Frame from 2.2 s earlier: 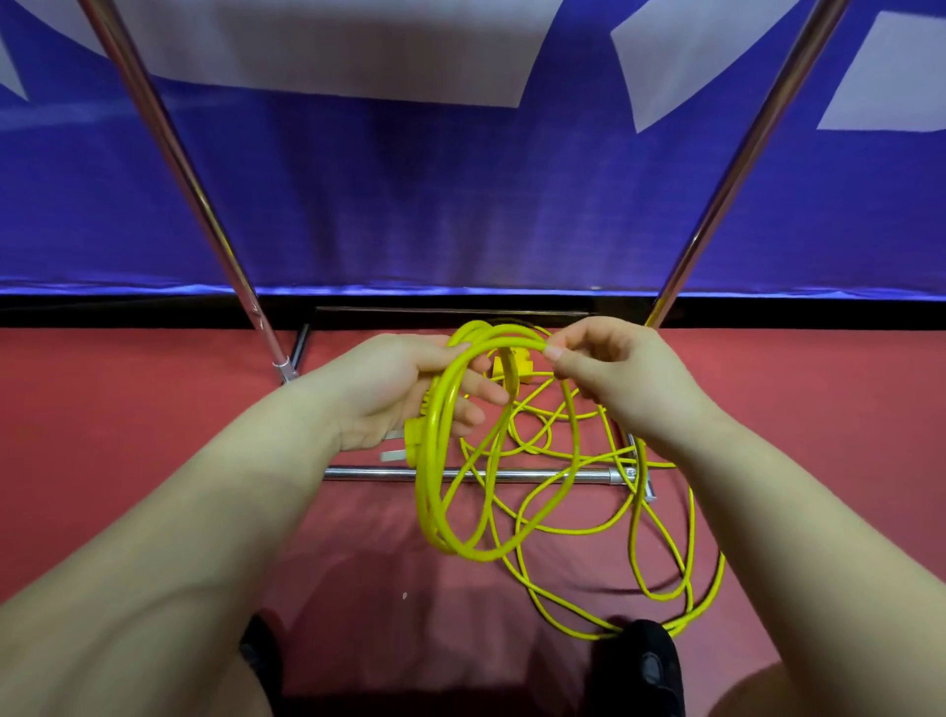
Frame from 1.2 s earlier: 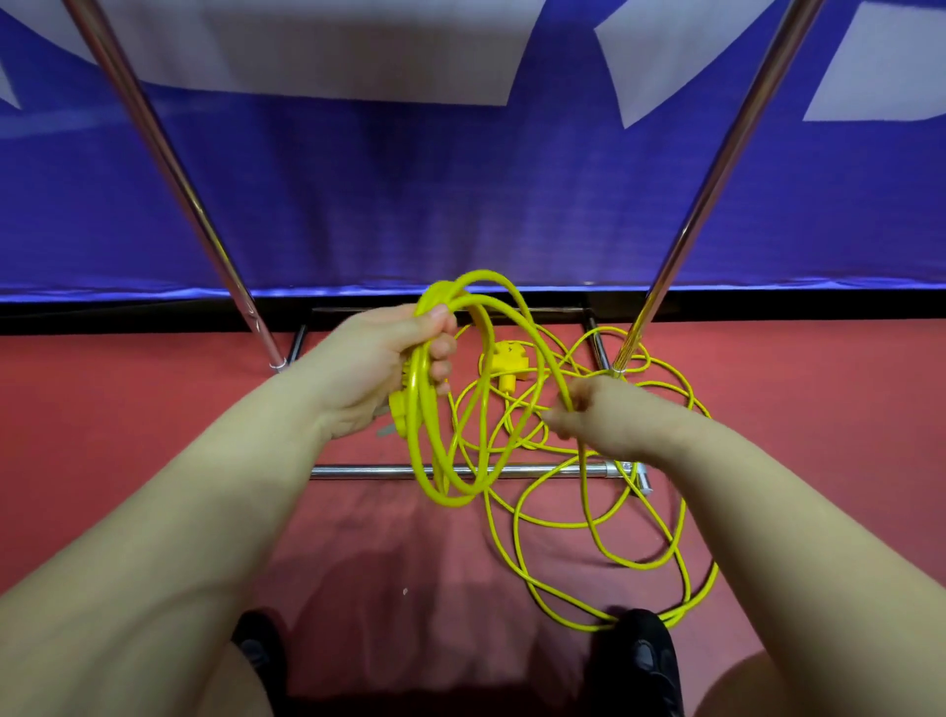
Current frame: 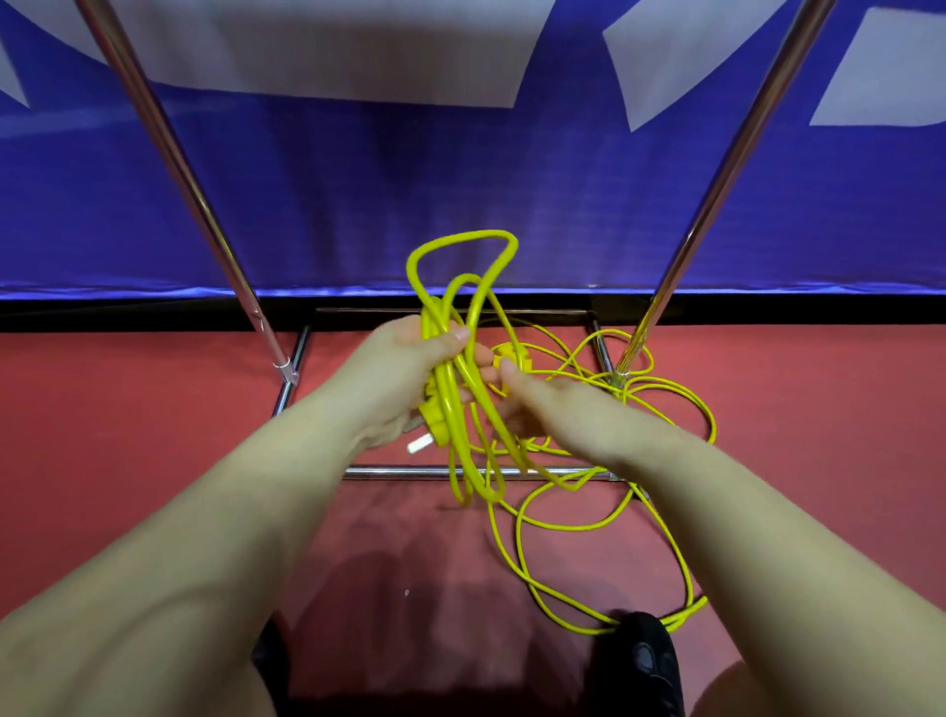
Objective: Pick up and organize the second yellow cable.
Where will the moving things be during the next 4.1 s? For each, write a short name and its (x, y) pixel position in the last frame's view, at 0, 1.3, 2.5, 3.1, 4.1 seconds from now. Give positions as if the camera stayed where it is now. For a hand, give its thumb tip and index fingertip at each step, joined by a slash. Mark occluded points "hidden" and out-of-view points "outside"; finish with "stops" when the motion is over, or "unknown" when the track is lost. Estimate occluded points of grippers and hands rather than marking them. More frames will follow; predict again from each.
yellow extension cable: (464, 392) (450, 403) (445, 407) (459, 436) (467, 451)
left hand: (470, 327)/(479, 336) (474, 361)/(477, 382) (466, 344)/(459, 367) (493, 375)/(500, 398) (519, 413)/(515, 430)
right hand: (496, 356)/(485, 423) (506, 425)/(509, 426) (556, 331)/(572, 318) (486, 403)/(502, 386) (516, 387)/(539, 384)

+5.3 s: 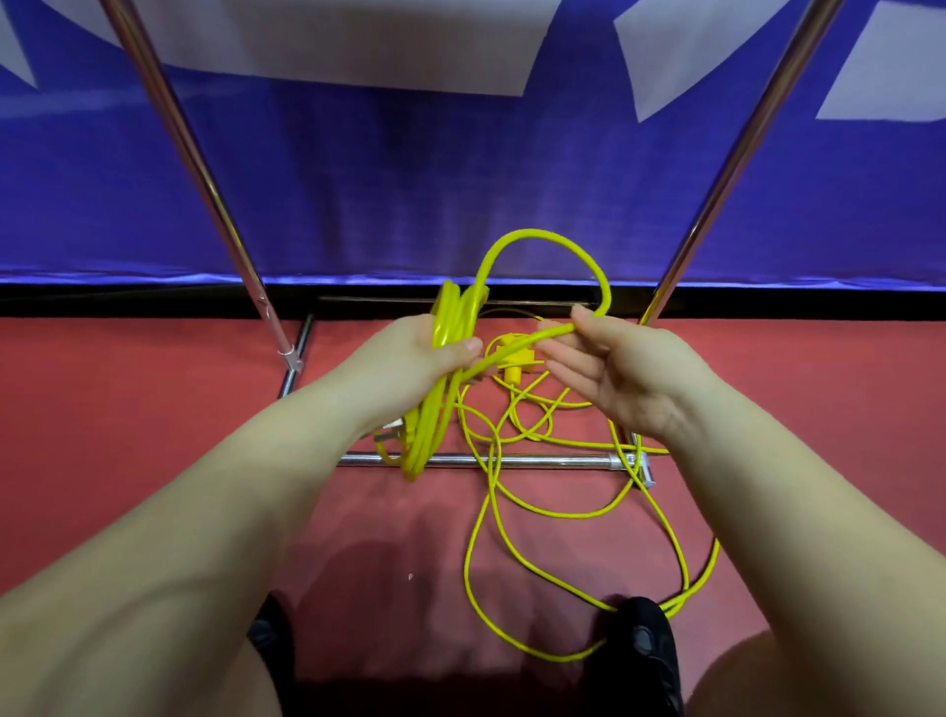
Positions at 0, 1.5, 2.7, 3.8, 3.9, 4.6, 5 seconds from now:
yellow extension cable: (452, 384) (412, 374) (460, 392) (471, 429) (480, 424) (457, 362) (490, 401)
left hand: (489, 336)/(483, 356) (434, 307)/(444, 314) (467, 307)/(477, 331) unknown
right hand: (562, 309)/(544, 314) (557, 402)/(558, 408) (566, 299)/(570, 322) (548, 315)/(591, 346) (544, 336)/(578, 384) (531, 339)/(530, 338) (580, 284)/(578, 279)

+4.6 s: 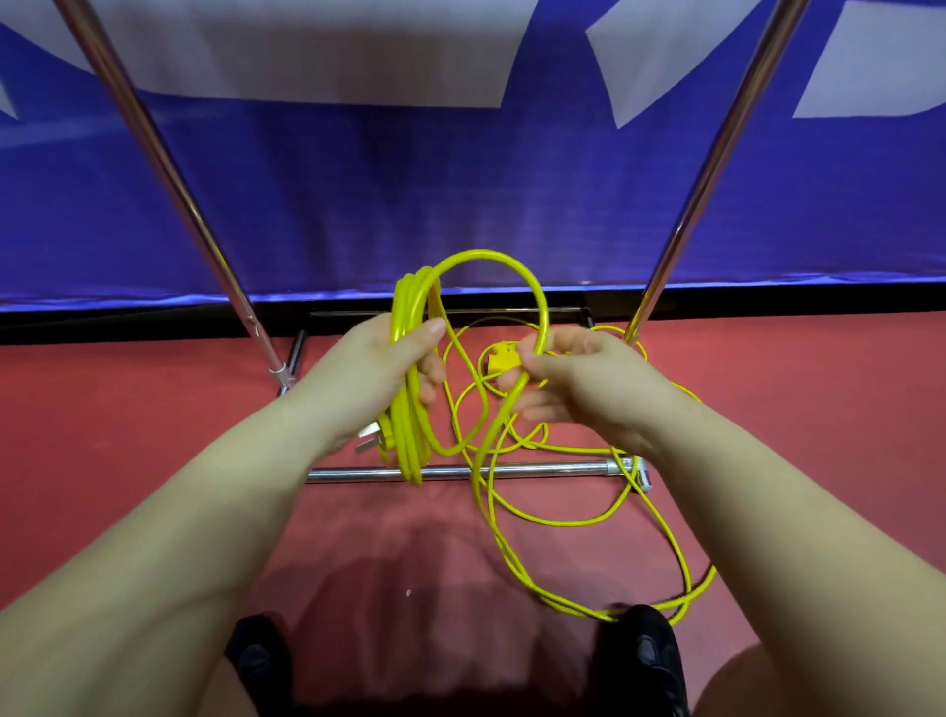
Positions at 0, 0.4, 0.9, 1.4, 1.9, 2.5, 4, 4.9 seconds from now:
yellow extension cable: (438, 377) (472, 415) (435, 387) (389, 362) (410, 374) (380, 387) (460, 429) (455, 412)
left hand: (445, 316)/(439, 357) (512, 382)/(514, 391) (450, 317)/(459, 332) (372, 281)/(385, 296) (383, 292)/(402, 303) (411, 311)/(408, 325) (494, 350)/(501, 386) (483, 335)/(474, 380)
right hand: (512, 351)/(511, 350) (559, 293)/(556, 288) (442, 453)/(468, 428) (466, 444)/(492, 450) (452, 463)/(464, 443) (492, 467)/(499, 471) (493, 385)/(499, 390) (509, 343)/(516, 394)

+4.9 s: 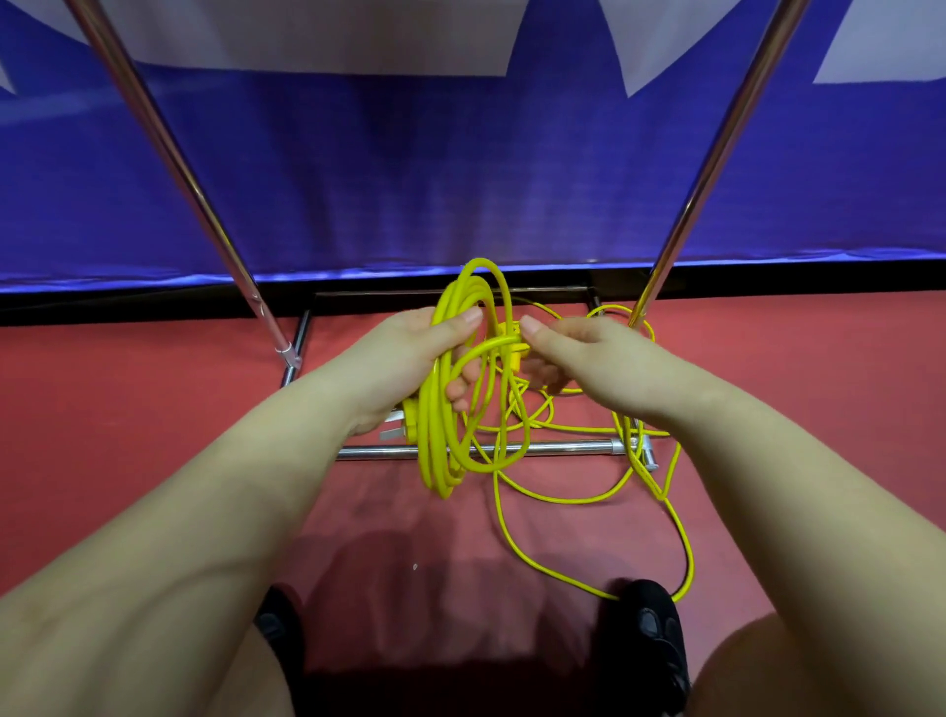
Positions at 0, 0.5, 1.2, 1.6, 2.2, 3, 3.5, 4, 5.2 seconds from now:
yellow extension cable: (458, 387) (418, 342) (470, 390) (444, 369) (381, 368) (444, 388) (465, 398) (458, 401) (457, 395)
left hand: (486, 309)/(477, 355) (426, 261)/(430, 291) (503, 359)/(506, 367) (452, 295)/(464, 305) (368, 270)/(374, 283) (489, 347)/(496, 358) (497, 333)/(519, 351) (490, 327)/(500, 358) (495, 326)/(487, 357)
right hand: (512, 318)/(520, 369) (558, 369)/(567, 380) (571, 262)/(562, 279) (459, 411)/(479, 399) (538, 348)/(544, 327) (510, 340)/(551, 333) (493, 354)/(510, 356) (526, 307)/(534, 314) (515, 355)/(550, 371)

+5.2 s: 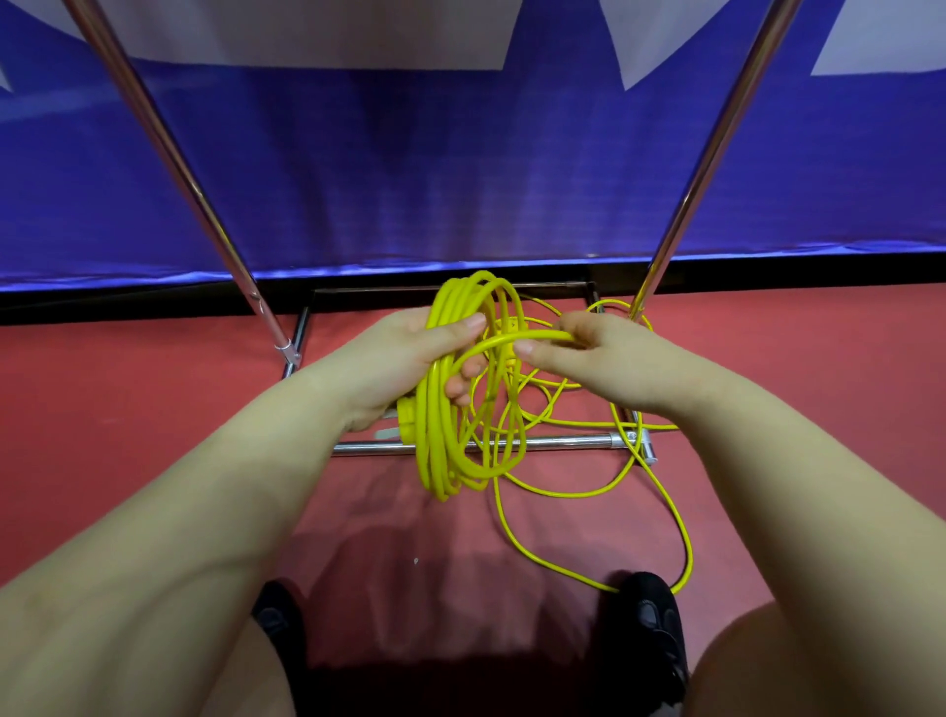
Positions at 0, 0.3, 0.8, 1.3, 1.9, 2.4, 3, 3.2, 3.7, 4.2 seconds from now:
yellow extension cable: (455, 387) (434, 347) (462, 381) (456, 374) (400, 369) (434, 373) (459, 380) (466, 405) (449, 385) (470, 410)
left hand: (493, 319)/(485, 349) (439, 268)/(449, 283) (498, 349)/(515, 351) (477, 303)/(489, 321) (410, 274)/(418, 287) (474, 328)/(473, 356) (478, 308)/(475, 354) (488, 311)/(499, 357) (482, 306)/(477, 339) (504, 332)/(503, 361)
right hand: (513, 348)/(548, 364) (571, 376)/(582, 385) (563, 281)/(563, 294) (484, 339)/(494, 384) (538, 323)/(562, 326) (490, 365)/(518, 395) (571, 267)/(583, 288) (533, 317)/(546, 319) (547, 321)/(553, 368) (534, 319)/(545, 367)

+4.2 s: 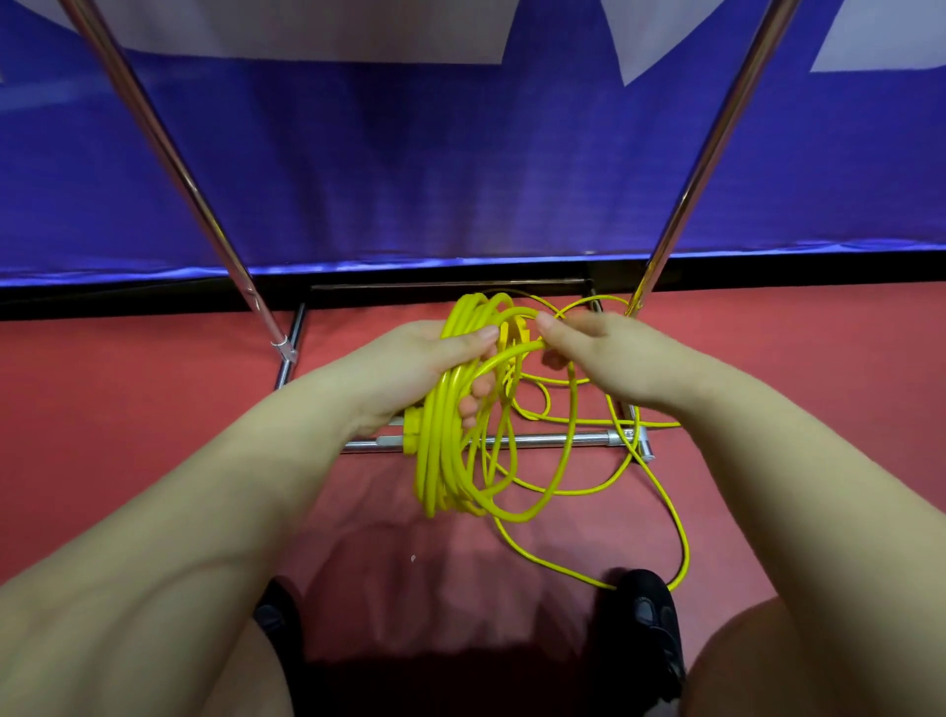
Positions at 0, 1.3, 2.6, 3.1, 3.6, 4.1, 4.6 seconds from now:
yellow extension cable: (467, 407) (457, 354) (476, 304) (481, 305) (402, 294) (406, 326) (445, 336)
left hand: (502, 328)/(500, 357) (457, 292)/(446, 315) (370, 175)/(401, 219) (375, 190)/(402, 220) (317, 182)/(338, 212) (409, 240)/(424, 262) (482, 293)/(477, 322)
right hand: (532, 315)/(543, 363) (540, 431)/(572, 444) (592, 283)/(553, 328) (608, 272)/(545, 327) (522, 374)/(541, 400) (534, 354)/(543, 373) (494, 312)/(522, 317)

